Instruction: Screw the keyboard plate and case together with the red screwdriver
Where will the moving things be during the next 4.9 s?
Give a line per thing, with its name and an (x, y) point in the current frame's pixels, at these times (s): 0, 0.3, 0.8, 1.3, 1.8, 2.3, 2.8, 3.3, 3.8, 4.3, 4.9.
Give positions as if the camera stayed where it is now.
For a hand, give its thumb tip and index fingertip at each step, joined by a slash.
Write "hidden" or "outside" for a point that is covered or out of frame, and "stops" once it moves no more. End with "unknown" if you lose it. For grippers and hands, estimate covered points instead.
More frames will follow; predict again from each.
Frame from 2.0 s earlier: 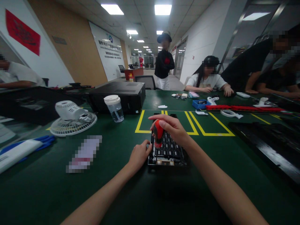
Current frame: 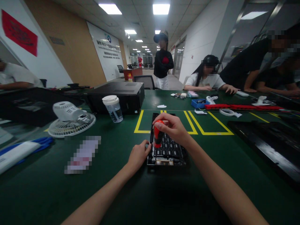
right hand: (156, 125)/(155, 125) (155, 125)/(156, 125) (154, 126)/(156, 125) (153, 126)/(159, 126) (152, 125)/(161, 125) (154, 124)/(163, 125) (155, 123)/(166, 126) (155, 124)/(166, 126) (157, 120)/(162, 119) (161, 119)/(159, 127) (162, 119)/(154, 126)

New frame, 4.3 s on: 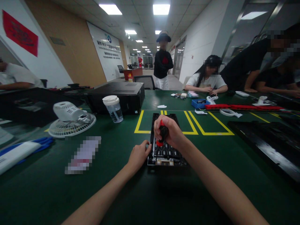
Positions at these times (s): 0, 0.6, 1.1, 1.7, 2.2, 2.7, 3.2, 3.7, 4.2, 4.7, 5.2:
right hand: (161, 120)/(160, 127) (163, 119)/(155, 127) (161, 121)/(155, 126) (159, 123)/(155, 126) (158, 125)/(157, 126) (158, 125)/(159, 126) (158, 125)/(162, 126) (155, 127)/(161, 128) stops

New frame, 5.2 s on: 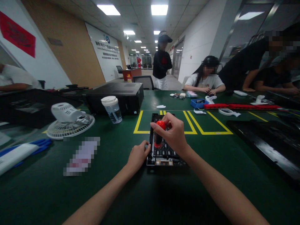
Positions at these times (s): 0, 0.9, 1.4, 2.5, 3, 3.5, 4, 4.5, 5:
right hand: (152, 125)/(163, 128) (147, 129)/(158, 132) (152, 123)/(156, 124) (162, 119)/(155, 125) (160, 121)/(155, 125) (159, 122)/(155, 125) (159, 122)/(157, 125) stops

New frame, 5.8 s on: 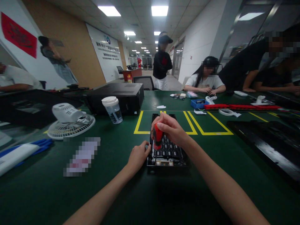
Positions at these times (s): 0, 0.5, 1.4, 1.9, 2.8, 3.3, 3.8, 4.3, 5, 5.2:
right hand: (157, 124)/(159, 127) (156, 127)/(160, 127) (155, 126)/(161, 128) (154, 126)/(161, 127) (152, 126)/(162, 127) (151, 126)/(163, 131) (151, 127)/(163, 130) (150, 128)/(161, 126) (155, 129)/(152, 129) (157, 129)/(154, 132)

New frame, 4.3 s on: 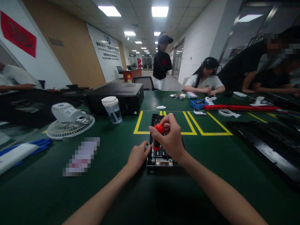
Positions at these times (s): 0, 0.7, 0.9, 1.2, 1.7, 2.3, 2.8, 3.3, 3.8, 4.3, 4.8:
right hand: (150, 128)/(161, 126) (155, 129)/(152, 129) (157, 129)/(153, 132) (160, 125)/(152, 132) (159, 125)/(152, 132) (160, 125)/(152, 131) (159, 126)/(152, 129) (159, 127)/(152, 128) (159, 129)/(159, 125) (157, 130)/(161, 127) (154, 130)/(162, 128)

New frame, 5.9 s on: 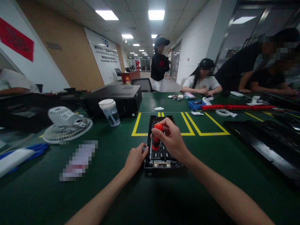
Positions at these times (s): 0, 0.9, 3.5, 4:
red and black screwdriver: (157, 139) (210, 166) hidden (241, 173)
black keyboard plate and case: (163, 146) (160, 144) (146, 107) (146, 107)
long black keyboard shell: (266, 151) (266, 151) hidden (215, 147)
left hand: (148, 148)/(148, 148) (145, 145)/(145, 144) (159, 172)/(156, 172) (155, 164)/(154, 164)
right hand: (153, 130)/(157, 130) (186, 169)/(182, 166) unknown

